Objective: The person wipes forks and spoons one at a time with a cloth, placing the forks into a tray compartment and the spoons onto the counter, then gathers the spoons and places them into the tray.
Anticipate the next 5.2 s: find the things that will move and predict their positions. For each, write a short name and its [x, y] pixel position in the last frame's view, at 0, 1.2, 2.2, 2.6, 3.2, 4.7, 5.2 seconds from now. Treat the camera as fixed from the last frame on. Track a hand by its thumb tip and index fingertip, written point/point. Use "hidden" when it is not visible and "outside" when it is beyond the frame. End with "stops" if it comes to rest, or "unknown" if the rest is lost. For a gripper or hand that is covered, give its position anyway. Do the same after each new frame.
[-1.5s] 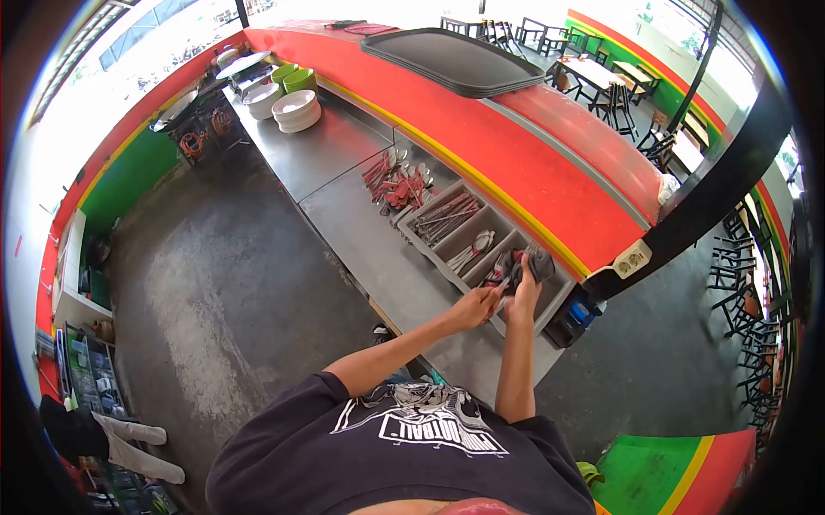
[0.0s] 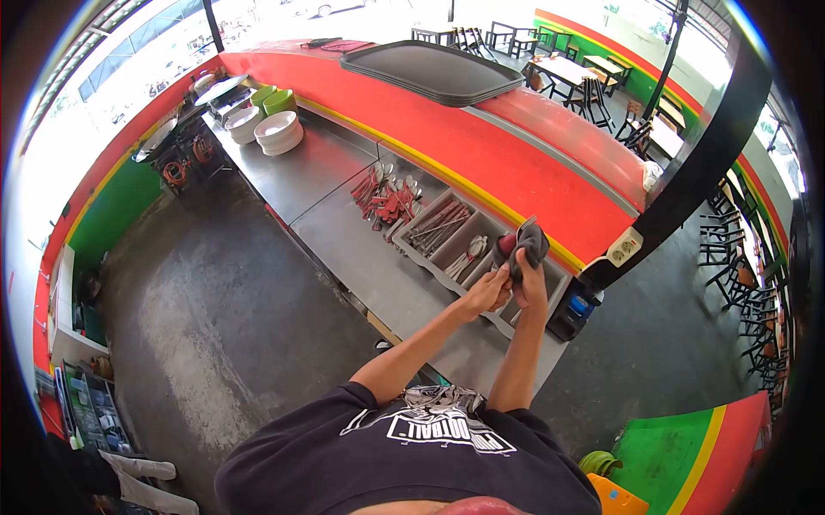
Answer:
dark grey and pink cloth: [522, 246] [514, 228] [531, 233] [501, 214] [515, 230] [501, 231] [511, 236]
metal fork: [513, 261] [509, 218] [498, 221] [499, 213] [483, 232] stops
left hand: [506, 264]/[505, 288] [493, 223]/[486, 240] [483, 216]/[467, 235] [484, 213]/[478, 227] [474, 231]/[466, 247] [472, 238]/[462, 244] [472, 236]/[459, 245]
right hand: [521, 249]/[520, 241] [505, 217]/[511, 225] [537, 223]/[543, 225] [500, 210]/[500, 213] [509, 216]/[518, 222] [495, 221]/[497, 224] [506, 225]/[513, 231]

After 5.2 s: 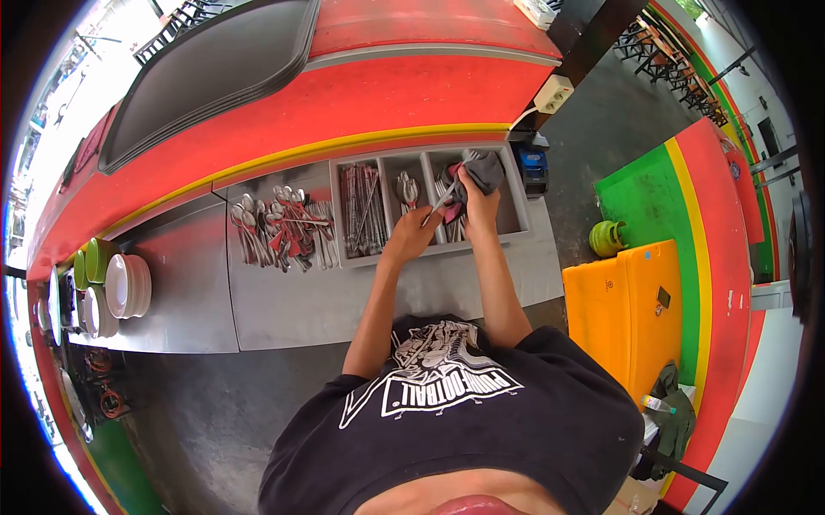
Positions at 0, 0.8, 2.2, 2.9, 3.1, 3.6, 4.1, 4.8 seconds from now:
dark grey and pink cloth: [474, 176] [474, 150] [468, 180] [456, 250] [457, 254] [470, 230] [509, 184] [526, 179]
metal fork: [446, 194] [417, 162] [428, 229] [424, 239] [434, 242] [447, 216] [487, 215] [484, 140]
left hand: [442, 211]/[431, 228] [401, 182]/[393, 214] [423, 233]/[416, 263] [412, 270]/[414, 293] [422, 271]/[423, 293] [442, 231]/[445, 253] [488, 224]/[483, 238] [482, 167]/[489, 189]
right hand: [462, 170]/[467, 167] [469, 141]/[474, 138] [481, 158]/[474, 157] [460, 236]/[456, 236] [459, 243]/[454, 243] [468, 222]/[465, 220] [497, 178]/[498, 177] [520, 171]/[517, 166]

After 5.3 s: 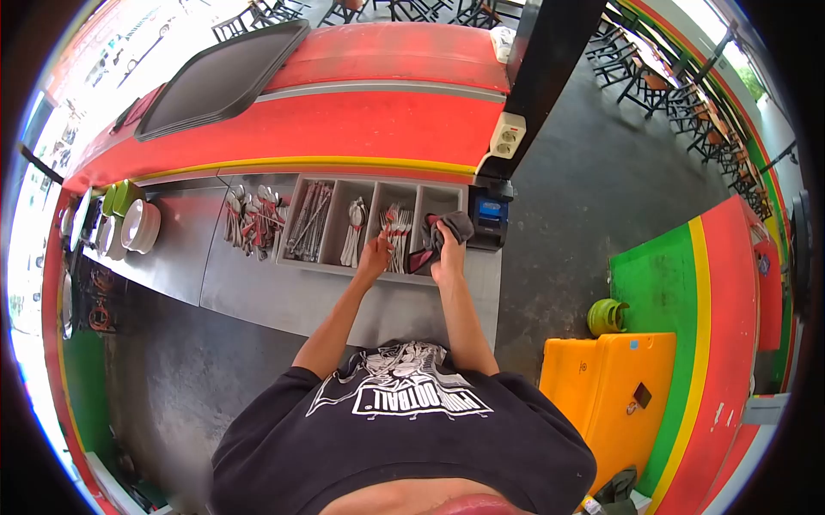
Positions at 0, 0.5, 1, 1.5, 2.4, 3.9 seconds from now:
dark grey and pink cloth: [445, 234] [435, 246] [353, 238] [290, 226] [292, 230] [426, 180]
left hand: [385, 232]/[392, 250] [390, 257]/[385, 242] [292, 236]/[299, 231] [271, 244]/[263, 241] [258, 236]/[262, 246] [384, 239]/[388, 243]
right hand: [440, 224]/[447, 220] [432, 235]/[435, 233] [351, 226]/[356, 224] [284, 220]/[293, 215] [296, 217]/[294, 217] [412, 181]/[421, 177]

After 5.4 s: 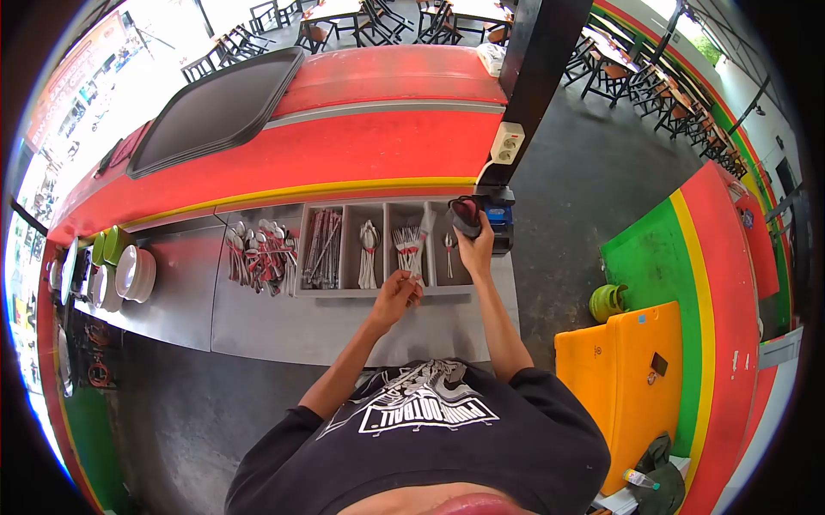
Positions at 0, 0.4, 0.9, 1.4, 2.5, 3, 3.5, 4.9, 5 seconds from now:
dark grey and pink cloth: [465, 216] [411, 268] [457, 224] [422, 275] [473, 201] [418, 260] [445, 238] [448, 261] [446, 260]
metal fork: [421, 242] [415, 223] [435, 270] [410, 252] [431, 237] [415, 260] [436, 281] [435, 264] [434, 264]
left hand: [414, 279]/[417, 282] [407, 275]/[410, 265] [423, 301]/[424, 305] [404, 286]/[407, 299] [416, 271]/[421, 286] [420, 273]/[420, 277] [429, 305]/[434, 317] [440, 297]/[428, 288] [441, 296]/[430, 287]
right hand: [454, 226]/[467, 211] [414, 283]/[411, 262] [457, 237]/[464, 220] [419, 274]/[417, 269] [470, 182]/[473, 181] [418, 267]/[412, 249] [446, 243]/[445, 225] [436, 263]/[437, 260] [435, 262]/[435, 259]

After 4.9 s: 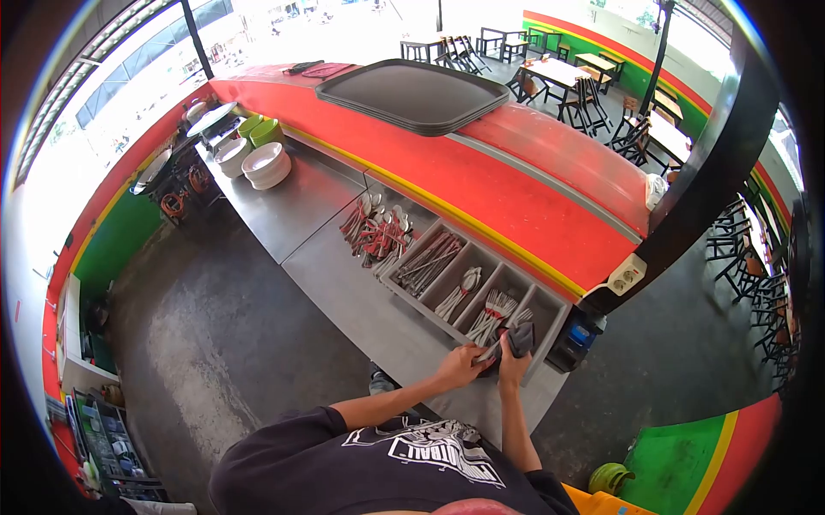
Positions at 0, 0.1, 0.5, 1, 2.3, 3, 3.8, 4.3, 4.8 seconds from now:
dark grey and pink cloth: [517, 340] [516, 338] [508, 327] [495, 319] [387, 282] [384, 256] [383, 251] [387, 251] [378, 247]
metal fork: [505, 335] [505, 334] [492, 331] [501, 312] hidden hidden hidden hidden hidden
metal fork: hidden hidden hidden hidden hidden hidden [371, 251] [362, 227] [388, 229]
left hand: [489, 362]/[486, 349] [490, 362]/[487, 350] [488, 343]/[485, 334] [481, 331]/[480, 324] [367, 286]/[367, 284] [378, 263]/[377, 263] [372, 255]/[371, 259] [359, 243]/[361, 247] [374, 256]/[378, 250]
right hand: [506, 334]/[509, 333] [506, 334]/[508, 332] [499, 322]/[508, 323] [488, 325]/[504, 319] [381, 277]/[385, 278] [376, 254]/[383, 255] [375, 250]/[382, 252] [379, 247]/[387, 248] [366, 251]/[378, 246]

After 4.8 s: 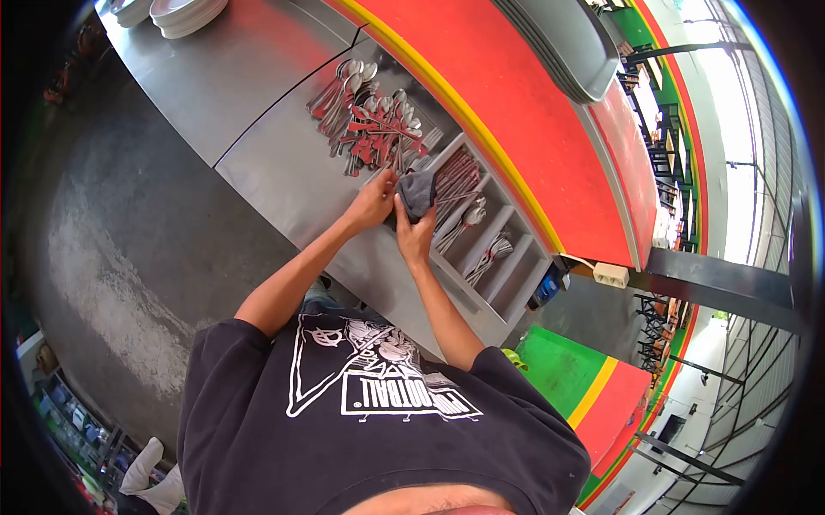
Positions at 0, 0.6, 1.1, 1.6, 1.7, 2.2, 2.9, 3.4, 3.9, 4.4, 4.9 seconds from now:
dark grey and pink cloth: [415, 193] [514, 268] [569, 283] [554, 330] [528, 325] [539, 299] [582, 326] [563, 340] [566, 324] [571, 299] [575, 313]
metal fork: [418, 153] [511, 256] [536, 310] [543, 282] [538, 287] [521, 316] [545, 294] [542, 344] stops
left hand: [393, 190]/[396, 179] [489, 289]/[488, 283] [523, 327]/[519, 324] [513, 314]/[513, 315] [509, 318]/[511, 315] [515, 331]/[509, 329] [530, 306]/[522, 319] [546, 342]/[534, 352] [547, 357]/[529, 365] [540, 360]/[523, 368] [535, 360]/[516, 360]
right hand: [398, 198]/[411, 187] [505, 280]/[518, 269] [560, 289]/[576, 283] [547, 338]/[563, 319] [521, 333]/[539, 319] [535, 304]/[550, 297] [574, 329]/[587, 322] [553, 347]/[570, 337] [556, 331]/[576, 320] [566, 304]/[572, 290] [570, 318]/[576, 304]

